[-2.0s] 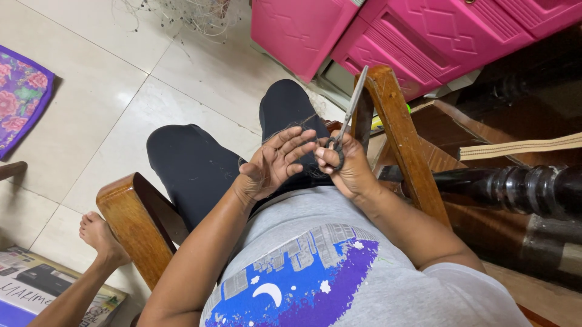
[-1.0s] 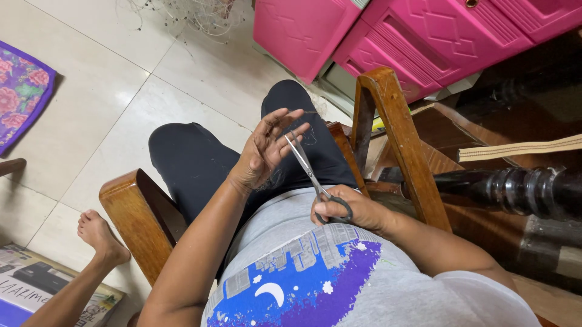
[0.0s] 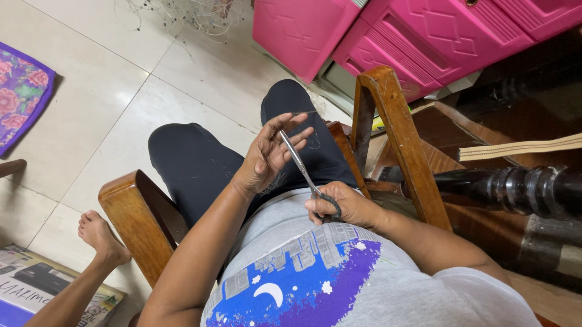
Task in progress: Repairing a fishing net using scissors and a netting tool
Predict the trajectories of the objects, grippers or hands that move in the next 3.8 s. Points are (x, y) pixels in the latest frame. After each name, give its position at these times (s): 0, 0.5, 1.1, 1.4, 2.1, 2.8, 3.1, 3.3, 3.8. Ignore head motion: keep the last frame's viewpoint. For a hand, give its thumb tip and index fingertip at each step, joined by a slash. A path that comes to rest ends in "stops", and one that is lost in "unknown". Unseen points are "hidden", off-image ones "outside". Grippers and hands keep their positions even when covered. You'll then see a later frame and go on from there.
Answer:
black-handled scissors: (311, 185) (312, 186) (329, 180) (345, 140) (323, 175) (322, 176) (323, 177) (327, 175) (327, 170)
left hand: (251, 176)/(290, 114) (252, 177)/(291, 115) (237, 168)/(291, 134) (242, 170)/(291, 132) (261, 186)/(288, 115) (264, 188)/(291, 118) (264, 188)/(291, 118) (264, 187)/(290, 118) (270, 193)/(295, 120)
right hand: (303, 204)/(320, 216) (304, 204)/(323, 217) (325, 202)/(337, 215) (332, 158)/(332, 170) (335, 193)/(339, 219) (330, 191)/(342, 216) (331, 190)/(343, 217) (332, 189)/(343, 214) (334, 178)/(341, 207)

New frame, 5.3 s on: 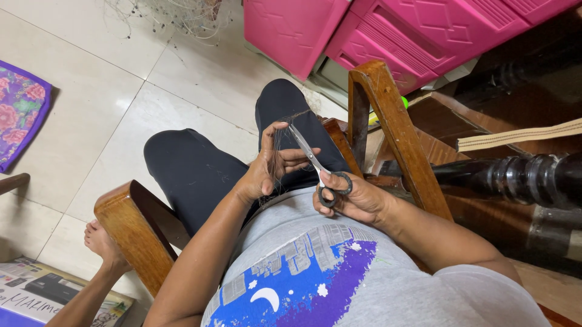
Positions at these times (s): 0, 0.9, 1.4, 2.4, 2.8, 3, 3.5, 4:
black-handled scissors: (317, 166) (346, 121) (331, 156) (321, 161) (320, 160) (320, 160) (328, 162) (325, 161)
left hand: (261, 199)/(285, 123) (256, 192)/(284, 122) (218, 183)/(271, 129) (221, 188)/(273, 135) (222, 188)/(274, 136) (223, 188)/(274, 137) (223, 189)/(275, 139) (226, 193)/(277, 141)
right hand: (321, 172)/(331, 200) (325, 141)/(326, 148) (333, 179)/(340, 184) (326, 178)/(342, 187) (323, 176)/(341, 184) (322, 177)/(341, 184) (331, 181)/(347, 186) (327, 177)/(344, 186)

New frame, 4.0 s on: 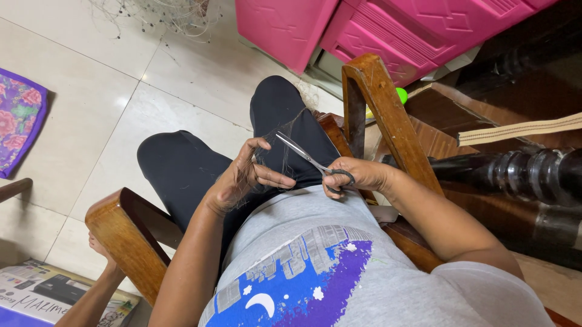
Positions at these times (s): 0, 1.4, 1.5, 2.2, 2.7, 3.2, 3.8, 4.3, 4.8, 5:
black-handled scissors: (317, 165) (316, 162) (316, 162) (315, 160) (316, 157) (312, 152) (312, 151) (309, 150) (307, 147) (304, 147)
right hand: (320, 182)/(338, 190) (320, 180)/(338, 189) (319, 179)/(338, 188) (319, 179)/(339, 185) (317, 171)/(338, 181) (315, 169)/(335, 178) (318, 165)/(334, 176) (315, 165)/(334, 175) (314, 162)/(329, 173) (310, 161)/(327, 172)

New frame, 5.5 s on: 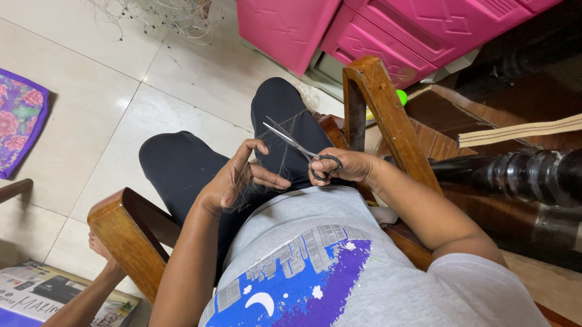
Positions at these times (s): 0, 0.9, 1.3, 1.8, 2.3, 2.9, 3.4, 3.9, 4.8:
black-handled scissors: (304, 151) (301, 149) (301, 148) (309, 139) (330, 99) outside outside (435, 82) (336, 156)
small tangled clump of netting: (282, 144) (283, 144) (285, 143) (293, 145) (295, 125) (285, 61) (250, 48) (302, 75) (279, 92)
left hand: (218, 210)/(265, 151) (220, 212)/(269, 154) (221, 212)/(270, 155) (218, 214)/(271, 157) (179, 194)/(238, 125) (24, 25)/outside outside (254, 82)/(312, 87) (108, 122)/(186, 56)
right hand: (310, 166)/(323, 178) (306, 164)/(323, 174) (305, 162)/(324, 172) (314, 155)/(328, 169) (324, 117)/(313, 128) outside outside (412, 96)/(421, 105) (339, 172)/(351, 162)

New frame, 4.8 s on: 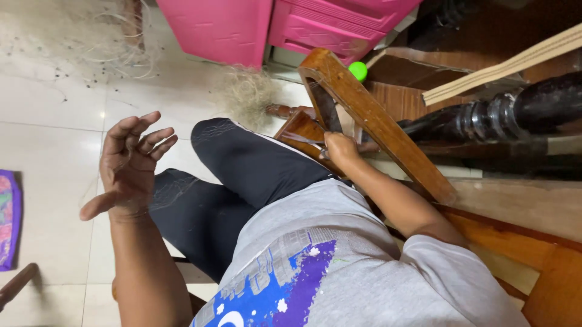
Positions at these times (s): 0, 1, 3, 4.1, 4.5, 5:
black-handled scissors: (314, 143) hidden (315, 160) hidden hidden hidden
yellow netting needle: hidden hidden hidden (128, 128) (99, 86) (120, 107)
left hand: (87, 220)/(135, 120) outside outside outside outside outside
right hand: (321, 158)/(329, 145) (340, 187)/(338, 168) (364, 214)/(367, 210) (126, 135)/(120, 133) (85, 90)/(73, 83) (124, 115)/(113, 107)

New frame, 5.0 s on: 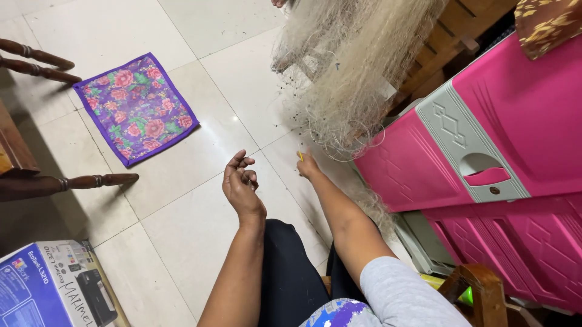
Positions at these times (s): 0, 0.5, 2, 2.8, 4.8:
yellow netting needle: (301, 158) (318, 261) hidden outside (315, 286)
large pale fishing net: (355, 73) (355, 73) hidden (408, 76) hidden
left hand: (241, 171)/(243, 153) (250, 159)/(258, 152) (312, 188)/(312, 186) (361, 188)/(365, 188) unknown
right hand: (298, 163)/(295, 153) (309, 250)/(292, 239) unknown

